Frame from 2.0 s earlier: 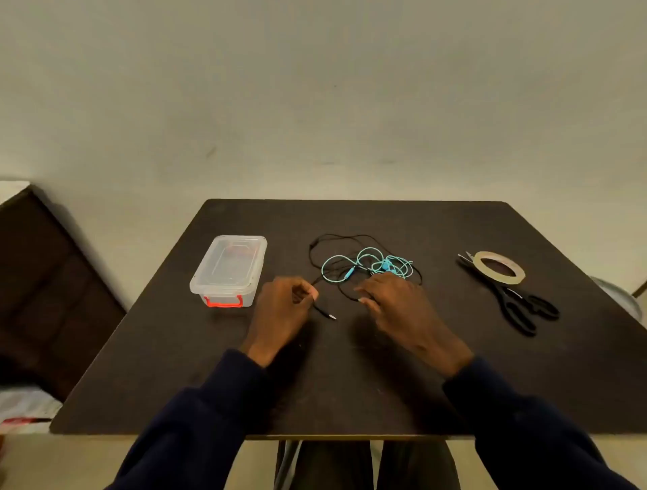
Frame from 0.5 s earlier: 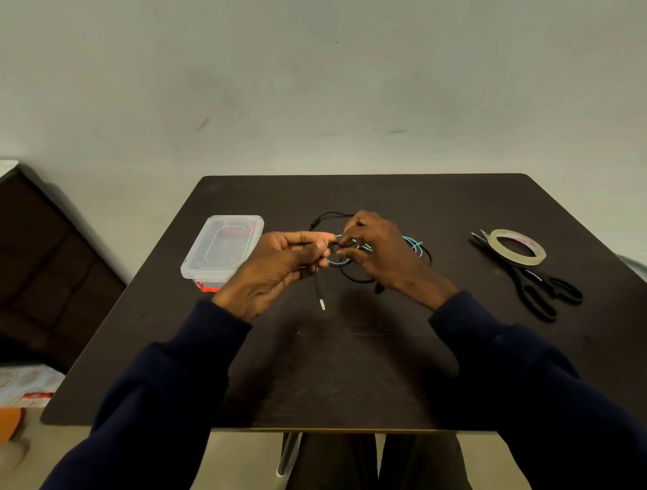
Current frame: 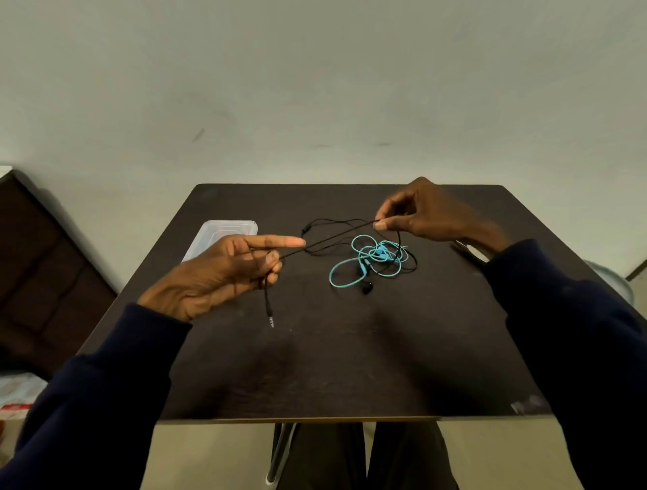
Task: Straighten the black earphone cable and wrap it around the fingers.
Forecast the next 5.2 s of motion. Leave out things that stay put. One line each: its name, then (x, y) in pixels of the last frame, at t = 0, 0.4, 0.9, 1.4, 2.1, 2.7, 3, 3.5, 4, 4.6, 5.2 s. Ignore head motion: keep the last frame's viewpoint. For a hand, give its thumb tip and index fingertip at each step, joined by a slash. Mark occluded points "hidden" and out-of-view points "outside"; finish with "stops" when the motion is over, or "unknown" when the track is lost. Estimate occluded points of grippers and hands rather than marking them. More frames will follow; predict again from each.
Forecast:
black earphones: (339, 234) (330, 246) (318, 267) (323, 258) (326, 236) (333, 255) (341, 248) (359, 271) (329, 281) (325, 306) (322, 305)
blue earphones: (376, 257) (369, 274) (361, 289) (375, 277) (379, 272) (379, 253) (371, 257) (370, 264) (385, 256) (370, 259) (366, 262)
left hand: (278, 261)/(297, 247) (301, 280)/(309, 285) (315, 275)/(322, 264) (258, 265)/(261, 273) (299, 209)/(308, 223) (265, 274)/(269, 278) (315, 233)/(316, 234) (362, 242)/(358, 249) (288, 210)/(297, 223) (364, 236)/(365, 227) (347, 200)/(351, 205)
right hand: (376, 226)/(377, 226) (356, 241)/(357, 240) (314, 274)/(319, 275) (388, 252)/(386, 253) (380, 248)/(380, 250) (389, 226)/(386, 224) (380, 230)/(376, 227) (366, 241)/(363, 236) (395, 242)/(392, 233) (372, 234)/(366, 227) (387, 240)/(375, 229)

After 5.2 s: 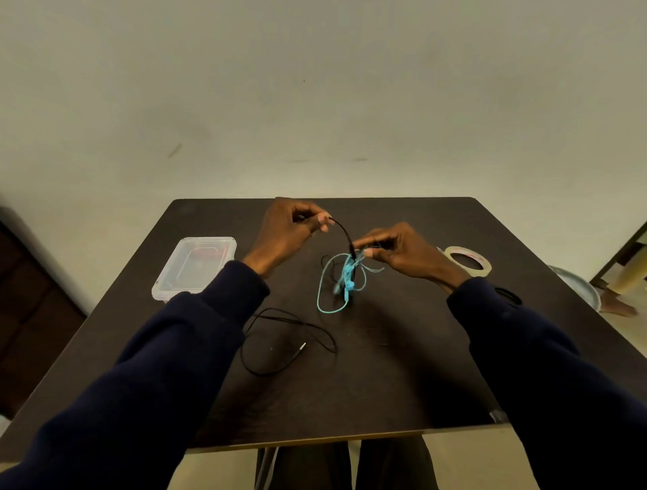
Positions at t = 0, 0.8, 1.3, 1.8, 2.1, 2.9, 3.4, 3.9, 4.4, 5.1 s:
black earphones: (303, 321) (294, 287) (293, 288) (292, 286) (290, 286) (295, 291) (294, 290) (295, 293) (295, 295) (292, 312)
blue earphones: (346, 277) (365, 271) (364, 273) (357, 247) (354, 260) (351, 266) (361, 268) (360, 269) (362, 273) (338, 308)
left hand: (326, 217)/(330, 221) (306, 191)/(313, 195) (280, 182)/(288, 187) (274, 238)/(273, 254) (288, 253)/(286, 236) (309, 201)/(313, 208) (291, 209)/(294, 215) (304, 234)/(305, 241) (299, 236)/(300, 245) (262, 302)/(257, 283)
right hand: (366, 254)/(354, 243) (382, 261)/(356, 238) (371, 246)/(374, 253) (358, 203)/(361, 206) (353, 217)/(354, 218) (361, 257)/(360, 254) (365, 244)/(365, 238) (365, 246)/(368, 242) (369, 242)/(370, 240) (366, 337)/(369, 347)

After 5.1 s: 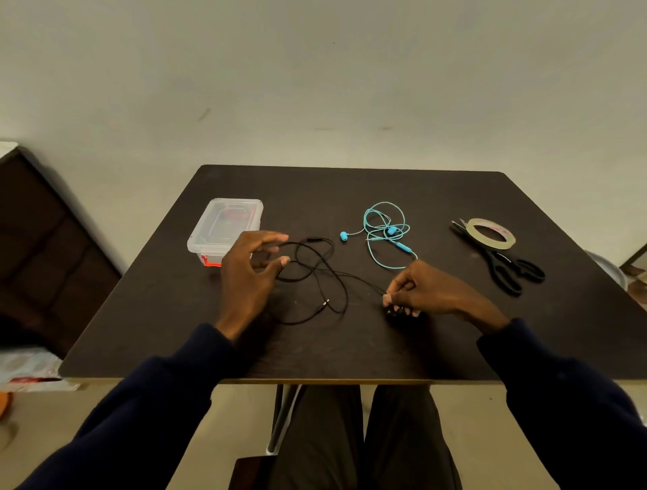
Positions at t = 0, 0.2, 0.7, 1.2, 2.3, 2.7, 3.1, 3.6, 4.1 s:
black earphones: (315, 271) (316, 272) (311, 270) (304, 258) (343, 290) (345, 282) (347, 282) (319, 247) (333, 253)
left hand: (288, 257)/(284, 239) (305, 302)/(302, 294) (305, 316)/(306, 316) (304, 276)/(318, 273) (327, 238)/(353, 234) (345, 244)/(366, 228) (333, 220)/(368, 229) (309, 188)/(322, 168) (332, 233)/(357, 245)
right hand: (385, 297)/(387, 306) (381, 293)/(382, 295) (338, 312)/(330, 307) (326, 314)/(315, 282) (345, 258)/(335, 263) (366, 250)/(350, 250) (377, 235)/(359, 224) (328, 276)/(314, 271) (353, 211)/(349, 210)

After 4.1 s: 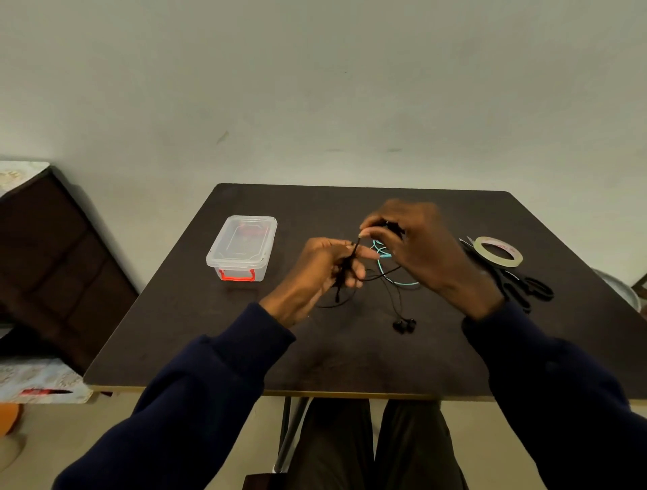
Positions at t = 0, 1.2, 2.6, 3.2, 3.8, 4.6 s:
black earphones: (347, 268) (333, 242) (330, 254) (340, 243) (332, 244) (340, 244)
left hand: (346, 249)/(370, 260) (333, 214)/(350, 211) (327, 217)/(341, 223) (335, 228)/(349, 244) (332, 209)/(336, 212) (344, 217)/(362, 221)
right hand: (366, 229)/(363, 228) (357, 208)/(355, 209) (350, 229)/(341, 236) (352, 243)/(348, 249) (358, 234)/(350, 242) (359, 243)/(356, 255)

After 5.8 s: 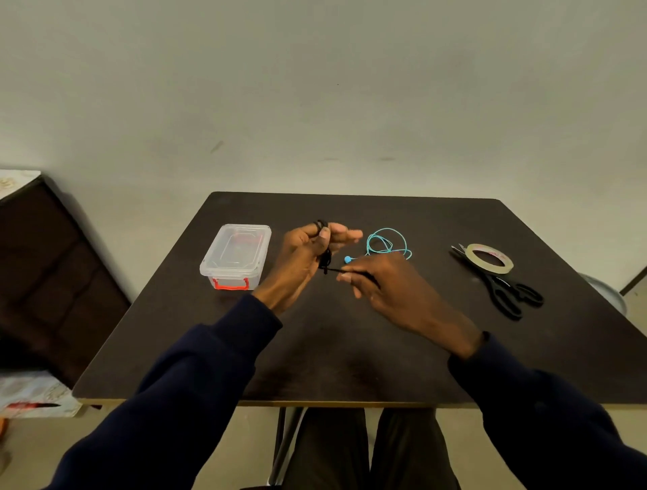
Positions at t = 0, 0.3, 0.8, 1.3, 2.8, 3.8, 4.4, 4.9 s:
black earphones: (325, 255) (339, 268) (346, 266) (336, 270) (347, 281) (350, 285) (356, 286) (357, 285)
left hand: (329, 229)/(344, 231) (338, 231)/(364, 263) (348, 244)/(347, 265) (345, 237)/(349, 263) (343, 250)/(351, 274) (351, 248)/(353, 275) (355, 252)/(363, 276) (357, 250)/(361, 276)
right hand: (341, 274)/(344, 287) (351, 245)/(346, 246) (361, 251)/(355, 254) (359, 255)/(350, 248) (369, 265)/(368, 257) (352, 281)/(357, 272) (352, 273)/(353, 269) (373, 288)/(367, 273)

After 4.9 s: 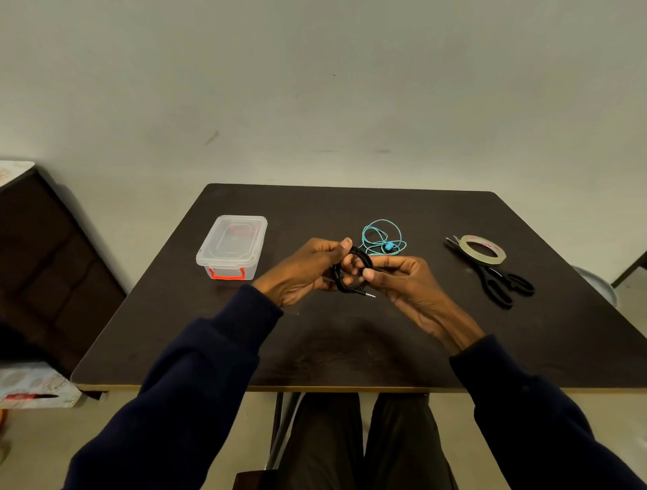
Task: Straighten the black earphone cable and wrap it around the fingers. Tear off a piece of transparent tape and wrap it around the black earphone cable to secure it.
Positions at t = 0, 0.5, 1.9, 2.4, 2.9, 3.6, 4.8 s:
black earphones: (351, 273) (342, 274) (347, 291) (344, 301) stops
roll of transparent tape: (482, 250) (482, 250) (482, 250) (482, 250) (482, 250) (482, 250) (406, 244)
left hand: (351, 238)/(355, 263) (343, 239)/(340, 265) (337, 278)/(347, 283) (334, 292)/(334, 293) (334, 293)/(331, 291) (318, 285)/(323, 285) (366, 248)/(364, 223)
right hand: (366, 276)/(361, 261) (372, 276)/(366, 267) (360, 284)/(357, 277) (354, 292)/(352, 289) (364, 296)/(358, 289) (386, 294)/(382, 281) (419, 254)/(416, 245)

